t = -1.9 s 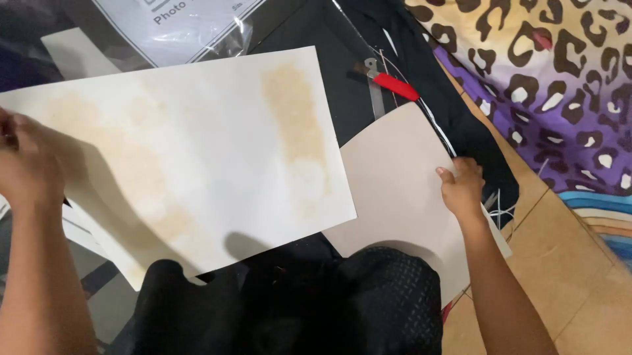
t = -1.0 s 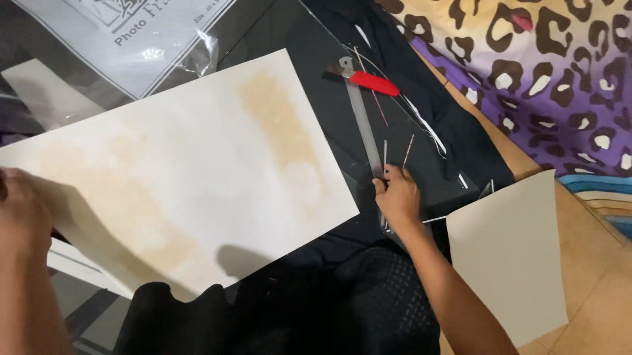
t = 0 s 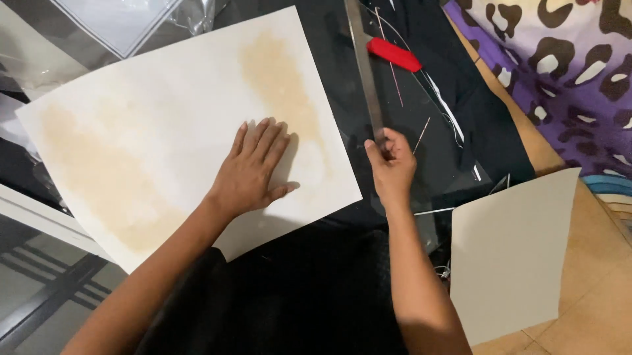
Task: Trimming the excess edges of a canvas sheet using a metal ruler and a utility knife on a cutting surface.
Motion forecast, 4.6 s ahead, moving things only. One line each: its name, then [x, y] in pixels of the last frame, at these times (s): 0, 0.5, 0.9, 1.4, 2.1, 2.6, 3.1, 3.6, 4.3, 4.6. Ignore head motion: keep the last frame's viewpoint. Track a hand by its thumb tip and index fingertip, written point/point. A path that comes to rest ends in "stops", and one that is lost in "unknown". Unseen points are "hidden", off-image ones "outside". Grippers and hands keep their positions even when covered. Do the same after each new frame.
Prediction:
large white canvas sheet with tan stains: [193, 138] [185, 149] [206, 159] [205, 133] stops
metal ruler: [367, 84] [334, 92] [320, 116] [326, 117] [332, 117] [335, 119] [326, 105] [326, 102] [334, 114] [333, 114]
red utility knife: [390, 53] [390, 53] [390, 53] [381, 61] [378, 201] [381, 197] [373, 205] [372, 202] [378, 200] [378, 199]
left hand: [294, 190]/[290, 137] [317, 140]/[308, 94] [315, 120]/[291, 65] [335, 107]/[305, 40] [337, 95]/[303, 28] [338, 100]/[303, 31] [335, 100]/[300, 26] [334, 99]/[301, 25] [339, 98]/[304, 29] [339, 98]/[303, 29]
right hand: [370, 144]/[383, 132] [344, 148]/[357, 133] [345, 115]/[360, 96] [372, 64]/[381, 43] [364, 197]/[371, 193] [365, 195]/[369, 198] [360, 204]/[373, 198] stops

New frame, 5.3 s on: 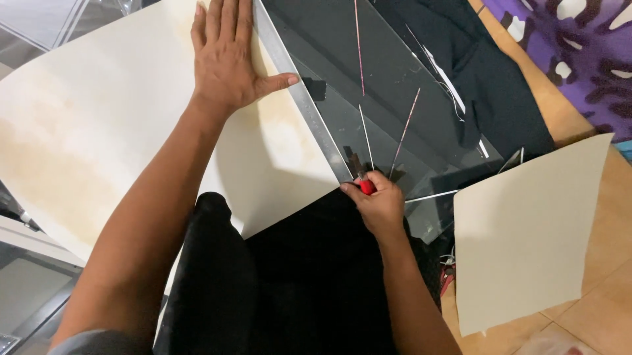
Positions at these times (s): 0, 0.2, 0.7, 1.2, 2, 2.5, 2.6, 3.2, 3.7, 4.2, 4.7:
metal ruler: [300, 94] [298, 94] [295, 88] [293, 85] [293, 86] [295, 87] [295, 87] [294, 86] [293, 86] [293, 86] [291, 79]
red utility knife: [365, 184] [365, 184] [364, 184] [364, 184] [365, 184] [364, 184] [364, 184] [364, 184] [365, 184] [364, 184] [365, 142]
left hand: [301, 78]/outside [301, 78]/outside [299, 84]/outside [298, 85]/outside [299, 85]/outside [300, 85]/outside [300, 85]/outside [299, 92]/outside [300, 93]/outside stops
right hand: [343, 186]/[355, 188] [343, 185]/[358, 191] [342, 186]/[356, 193] [343, 185]/[361, 194] [342, 186]/[356, 192] [343, 185]/[355, 191] [342, 185]/[355, 191] [343, 186]/[355, 191] [343, 185]/[356, 191] [342, 185]/[354, 191] [360, 135]/[365, 97]

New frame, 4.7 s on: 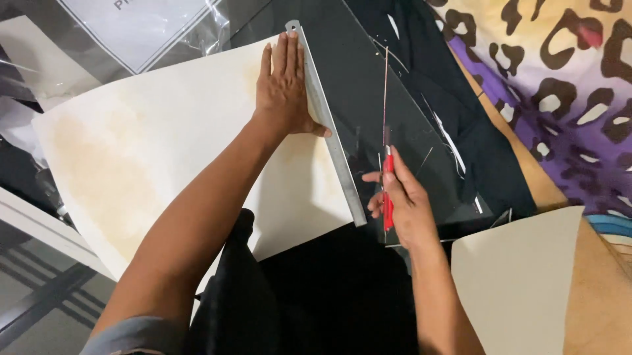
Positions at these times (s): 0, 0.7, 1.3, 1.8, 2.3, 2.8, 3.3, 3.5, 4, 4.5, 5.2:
metal ruler: [327, 123] [328, 130] [327, 130] [327, 129] [331, 132] [331, 140] [331, 138] stops
red utility knife: [388, 182] [355, 134] [317, 47] [314, 48] [376, 210] [374, 207] [372, 209] stops
right hand: [386, 175]/[391, 146] [350, 124]/[339, 107] [317, 59]/[317, 24] [312, 58]/[314, 27] [360, 221]/[370, 212] [361, 219]/[368, 219] [357, 223]/[379, 229] stops

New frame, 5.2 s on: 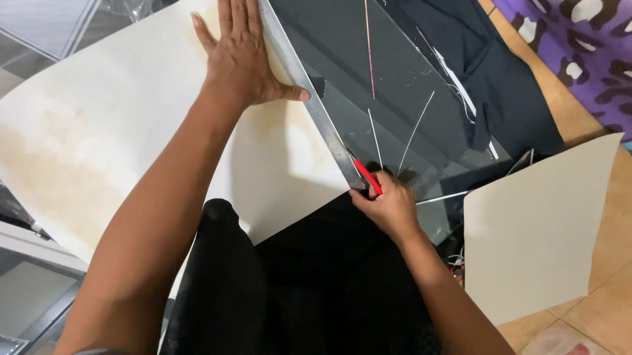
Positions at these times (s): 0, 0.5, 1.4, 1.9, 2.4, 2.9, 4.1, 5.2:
red utility knife: [366, 176] [367, 176] outside [271, 3] [283, 26] [309, 76] [332, 116] [334, 124]
left hand: [311, 102]/outside [311, 102]/outside [305, 98]/outside [307, 100]/outside [306, 92]/outside [310, 96]/outside [311, 99]/[267, 29] [314, 100]/[267, 45]
right hand: [354, 194]/[376, 195] [354, 194]/[376, 195] [269, 7]/outside [273, 22]/outside [288, 44]/[279, 1] [315, 96]/[307, 58] [338, 138]/[330, 102] [340, 142]/[337, 115]

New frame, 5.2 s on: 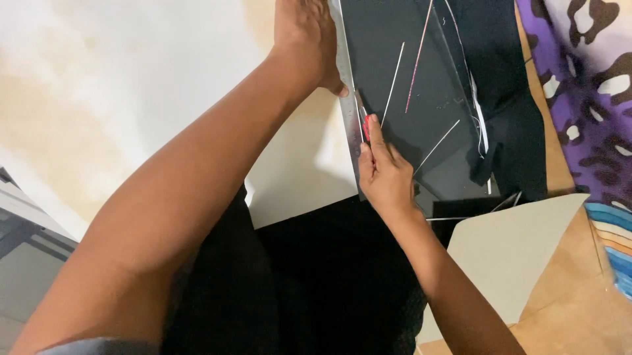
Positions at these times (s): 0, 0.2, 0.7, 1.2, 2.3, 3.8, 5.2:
red utility knife: [367, 128] [367, 128] [368, 128] [367, 130] [369, 150] [368, 153] [382, 216]
left hand: [349, 98]/[314, 26] [349, 97]/[314, 35] [350, 97]/[313, 32] [349, 98]/[313, 31] [347, 96]/[322, 56] [357, 159]/[343, 88] [352, 151]/[346, 84]
right hand: [366, 147]/[375, 120] [366, 148]/[374, 121] [366, 149]/[375, 121] [365, 148]/[373, 122] [361, 173]/[375, 145] [367, 172]/[373, 142] [382, 236]/[383, 203]

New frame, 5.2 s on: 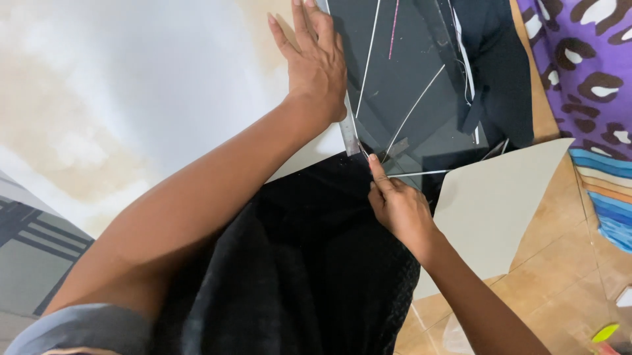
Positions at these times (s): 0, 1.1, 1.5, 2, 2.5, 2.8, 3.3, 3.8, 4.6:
large white canvas sheet with tan stains: [163, 69] [163, 69] [138, 67] [148, 62] stops
metal ruler: [334, 49] [326, 61] [305, 57] [308, 49] [302, 60] [321, 94] stops
red utility knife: [373, 170] [396, 162] [382, 65] [384, 52] [438, 214] [381, 181] [370, 169] [368, 169] [365, 166]
left hand: [339, 103]/[327, 29] [346, 147]/[331, 81] [327, 129]/[318, 73] [326, 132]/[339, 84] [343, 138]/[358, 107] [332, 170]/[357, 133] [334, 176]/[360, 133] stops
right hand: [374, 190]/[373, 156] [387, 176]/[398, 141] [344, 76]/[372, 76] [361, 65]/[380, 61] [439, 221]/[434, 201] [379, 186]/[383, 164] [368, 186]/[374, 157] [368, 183]/[372, 156] [365, 181]/[370, 155]

